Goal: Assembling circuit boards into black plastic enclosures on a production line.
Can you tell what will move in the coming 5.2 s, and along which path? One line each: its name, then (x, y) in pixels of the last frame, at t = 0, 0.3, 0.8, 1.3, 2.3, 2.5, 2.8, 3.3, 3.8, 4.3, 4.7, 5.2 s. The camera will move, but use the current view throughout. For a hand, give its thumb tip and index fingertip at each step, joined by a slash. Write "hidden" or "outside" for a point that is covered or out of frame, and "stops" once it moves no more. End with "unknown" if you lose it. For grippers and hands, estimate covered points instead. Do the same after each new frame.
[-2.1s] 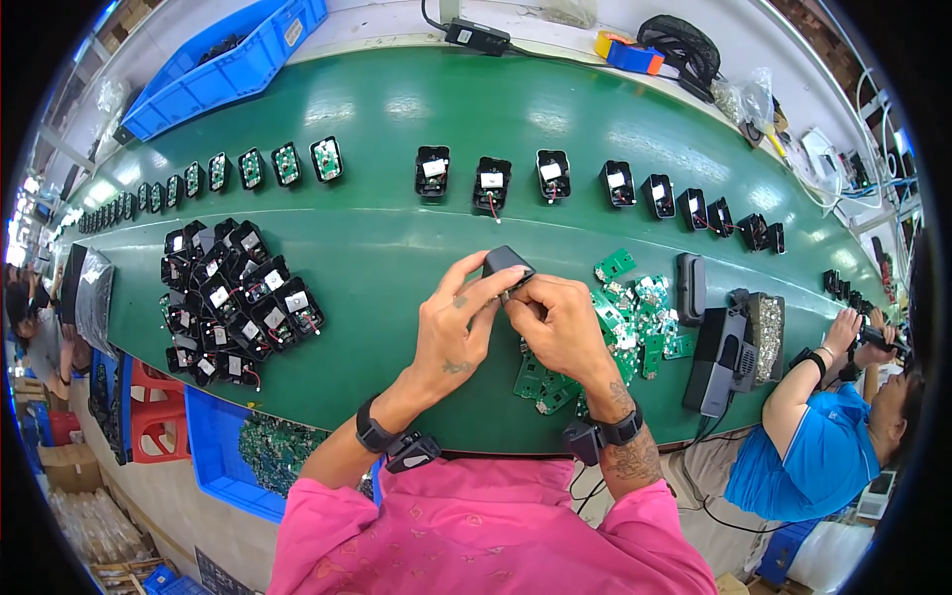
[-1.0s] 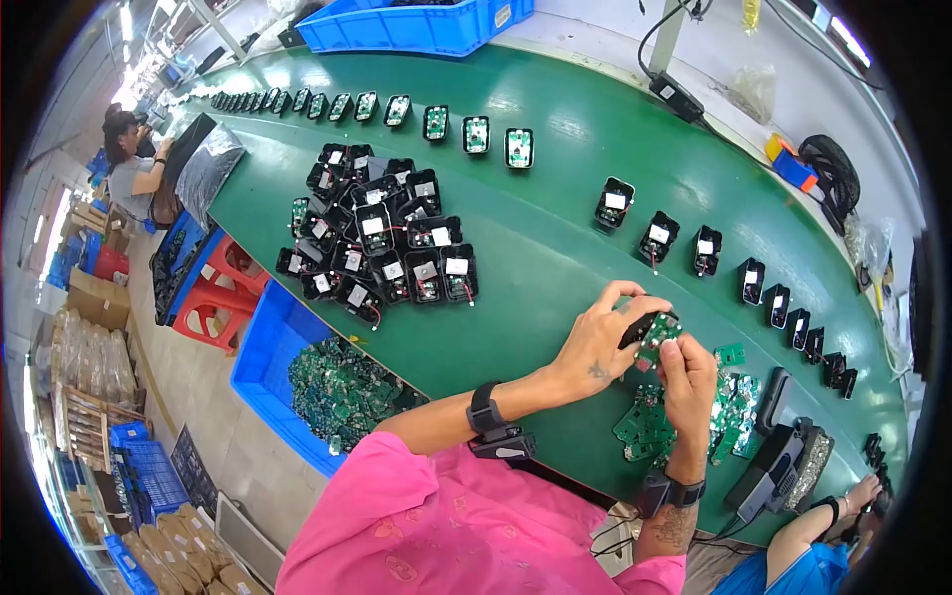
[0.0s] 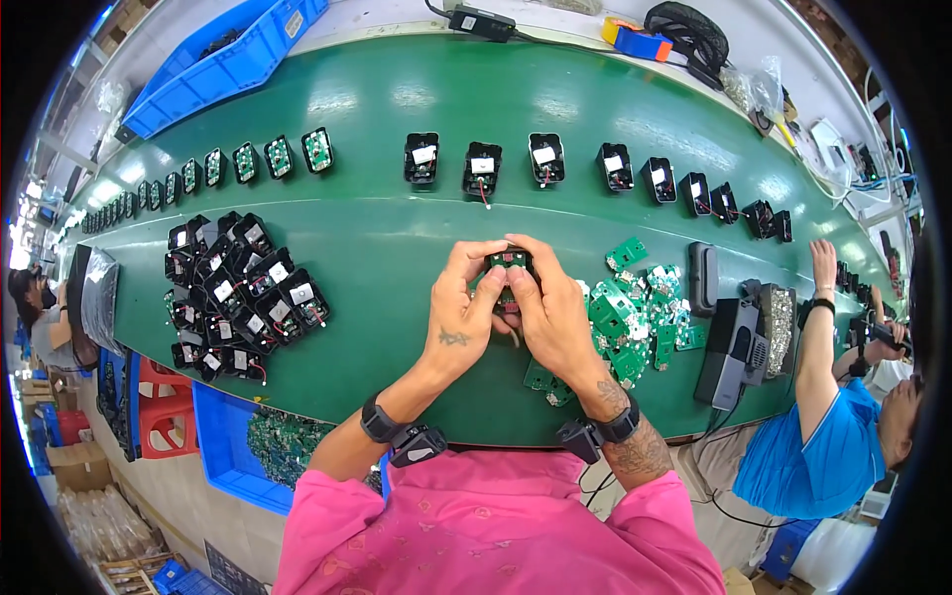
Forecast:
black plastic enclosure: (509, 277) (505, 282) (365, 150) (362, 138) stops
green circuit board: (509, 272) (505, 276) (365, 149) (365, 133) stops
black plastic enclosure: (421, 158) (421, 158) (421, 158) (422, 153) (538, 296) (529, 299) (529, 300) (533, 256) (539, 256) (549, 265) (539, 252) (538, 265)
green circuit board: hidden hidden hidden hidden (546, 263) (541, 265) (549, 257) (522, 274) (527, 269) (535, 279) (534, 272) (529, 295)
left hand: (499, 271)/(503, 248) (493, 263)/(494, 241) (350, 144)/(340, 122) (409, 187)/(398, 122) (517, 270)/(518, 292) (515, 263)/(513, 299) (519, 260)/(512, 304) (531, 299)/(513, 240) (532, 283)/(528, 232) (544, 295)/(543, 244) (531, 289)/(526, 228) (531, 307)/(528, 246)
right hand: (515, 272)/(513, 241) (512, 268)/(510, 236) (619, 231)/(619, 224) (570, 318)/(582, 282) (545, 291)/(570, 213) (542, 292)/(558, 222) (547, 289)/(561, 233) (552, 281)/(547, 265) (545, 285)/(545, 264) (541, 285)/(540, 270) (548, 285)/(550, 276) (548, 297)/(536, 292)

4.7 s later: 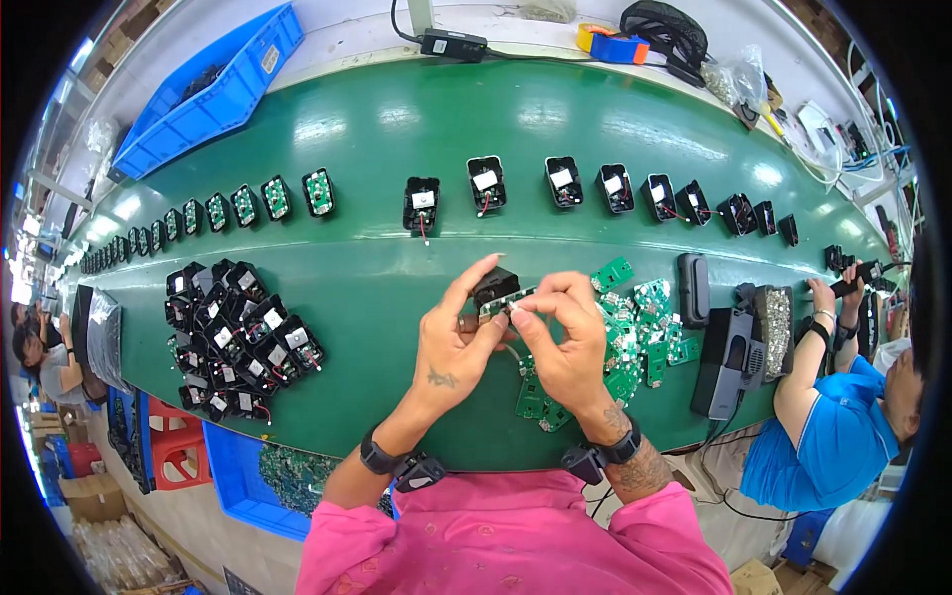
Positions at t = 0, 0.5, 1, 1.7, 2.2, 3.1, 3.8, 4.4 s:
left hand: (504, 319)/(494, 258) (506, 335)/(499, 275) (508, 336)/(500, 276) (493, 334)/(487, 265) (490, 341)/(511, 281) (498, 327)/(495, 266) (484, 316)/(491, 262) (496, 306)/(501, 281)
right hand: (520, 314)/(520, 304) (520, 326)/(508, 321) (518, 332)/(503, 329) (517, 334)/(520, 332) (517, 338)/(520, 335) (528, 305)/(530, 317) (518, 313)/(531, 332) (509, 311)/(506, 273)

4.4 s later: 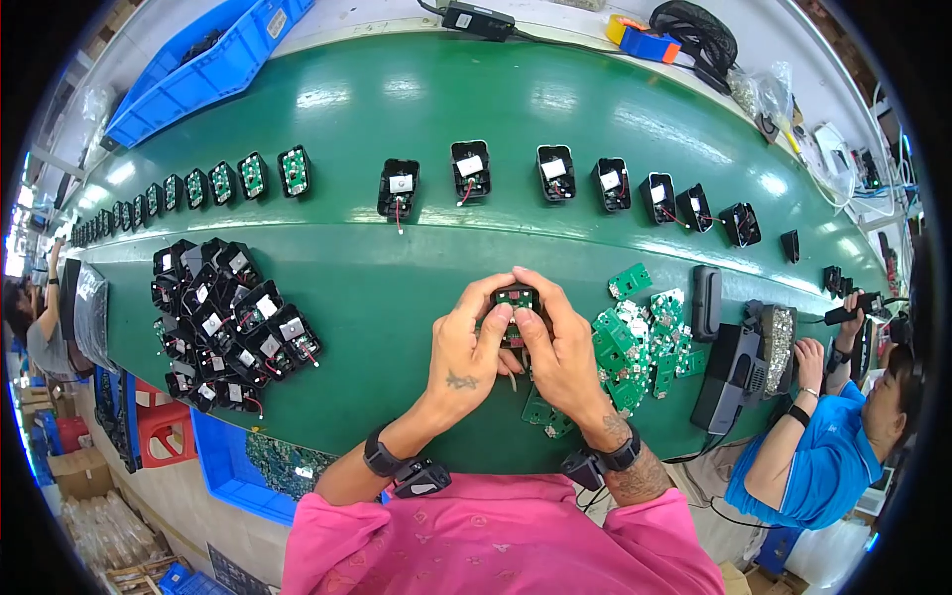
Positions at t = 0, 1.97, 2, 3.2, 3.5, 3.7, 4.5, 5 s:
black plastic enclosure: (515, 314) (324, 179) stops
green circuit board: (515, 311) (326, 178) stops
black plastic enclosure: (399, 187) (497, 333) (498, 334) (531, 304) (543, 311) (538, 302) (535, 306) (524, 287)
green circuit board: hidden (569, 287) (565, 291) (534, 314) (541, 326) (537, 325) (536, 331) (538, 304)
left hand: (506, 307)/(511, 280) (515, 317)/(474, 338) (515, 316)/(474, 339) (528, 334)/(526, 266) (540, 338)/(537, 276) (539, 337)/(532, 273) (519, 345)/(537, 286) (526, 321)/(509, 257)
right hand: (519, 313)/(519, 272) (561, 310)/(585, 250) (559, 312)/(582, 252) (569, 339)/(557, 307) (558, 328)/(550, 311) (560, 323)/(559, 316) (553, 349)/(558, 348) (561, 311)/(561, 318)

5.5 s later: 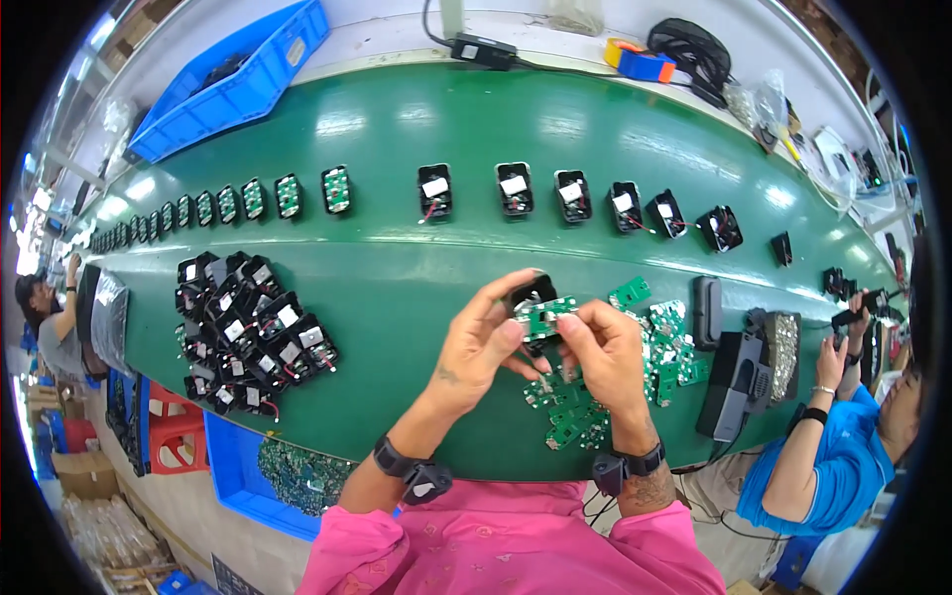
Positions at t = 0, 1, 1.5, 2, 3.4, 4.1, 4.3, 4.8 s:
black plastic enclosure: (534, 303) (547, 317) (544, 308) (549, 315) (545, 317) (545, 311) (547, 311) (545, 321)
green circuit board: (544, 317) (563, 351) (546, 320) (550, 337) (546, 321) (542, 339) (547, 325) (546, 322)
left hand: (522, 323)/(526, 272) (540, 347)/(547, 297) (528, 332)/(530, 274) (529, 343)/(534, 284) (520, 308)/(519, 281) (523, 332)/(526, 286) (520, 328)/(524, 279) (523, 315)/(529, 296)
right hand: (564, 320)/(565, 334) (554, 331)/(561, 350) (556, 327)/(553, 338) (562, 331)/(562, 349) (543, 324)/(548, 340) (546, 334)/(545, 354) (548, 327)/(550, 344) (543, 322)/(548, 304)

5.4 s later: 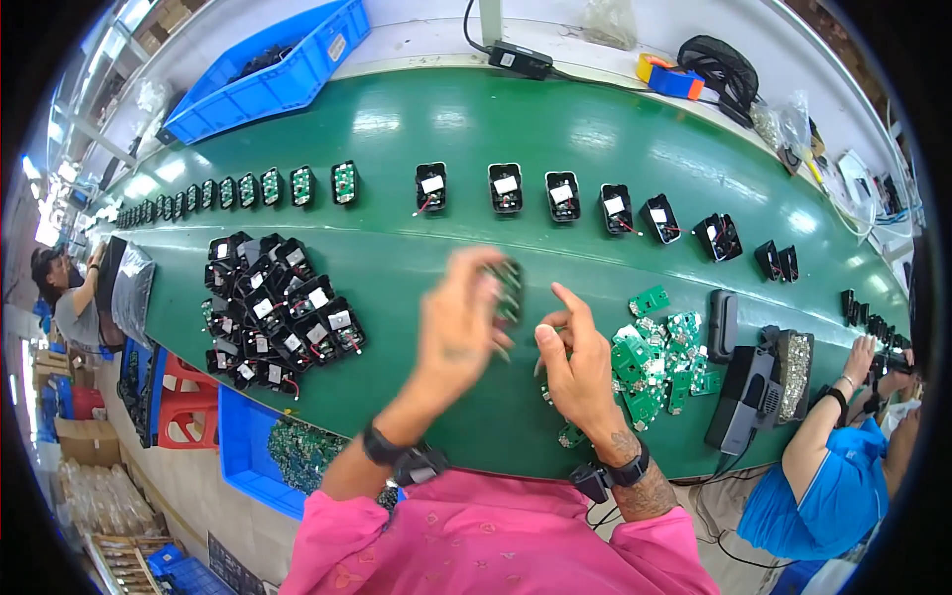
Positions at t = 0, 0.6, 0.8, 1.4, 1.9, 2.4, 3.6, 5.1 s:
black plastic enclosure: (503, 292) (361, 187) stops
green circuit board: (506, 292) (360, 184) stops
black plastic enclosure: (430, 187) (430, 187) (436, 191) (544, 289) (548, 310) (550, 308) (569, 315) (556, 306)
green circuit board: hidden hidden hidden (563, 355) (549, 337) (557, 331) (552, 328) (569, 317)
left hand: (491, 280)/(497, 259) (403, 206)/(417, 143) (429, 212)/(423, 159) (466, 264)/(512, 251) (549, 340)/(567, 316) (544, 342)/(562, 320) (560, 335)/(556, 285) (547, 337)/(565, 301)
right hand: (543, 333)/(555, 289) (575, 374)/(575, 349) (566, 393)/(564, 368) (564, 367)/(560, 342) (579, 336)/(578, 304) (578, 332)/(578, 308) (560, 344)/(556, 329) (564, 342)/(570, 344)

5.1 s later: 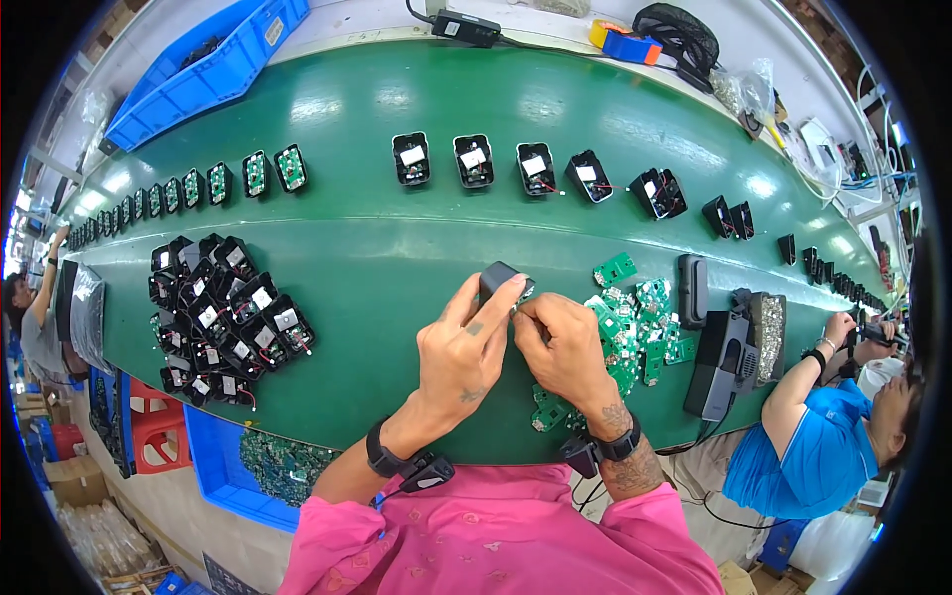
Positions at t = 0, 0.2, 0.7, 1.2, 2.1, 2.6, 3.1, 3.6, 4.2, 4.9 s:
black plastic enclosure: (503, 283) (497, 281) (515, 287) (520, 292) (526, 297) (530, 295) (530, 297) (537, 303) (334, 160) (337, 158)
green circuit board: (524, 293) (507, 302) (517, 302) (514, 321) (526, 298) (530, 297) (530, 297) (537, 300) (334, 157) (337, 156)
black plastic enclosure: (411, 158) (411, 158) (411, 158) (411, 158) (411, 158) (411, 158) (411, 158) (411, 158) (411, 158) (470, 214)
left hand: (501, 316)/(518, 276) (497, 308)/(505, 266) (502, 325)/(513, 264) (492, 309)/(515, 259) (510, 294)/(511, 263) (510, 295)/(511, 266) (514, 295)/(514, 265) (516, 293)/(519, 268) (321, 151)/(317, 131) (459, 216)/(455, 189)
right hand: (521, 320)/(528, 322) (517, 315)/(527, 316) (523, 311)/(525, 313) (523, 317)/(530, 329) (532, 298)/(531, 258) (532, 298)/(533, 259) (535, 297)/(531, 258) (530, 297)/(530, 260) (596, 280)/(619, 247) (662, 252)/(638, 267)

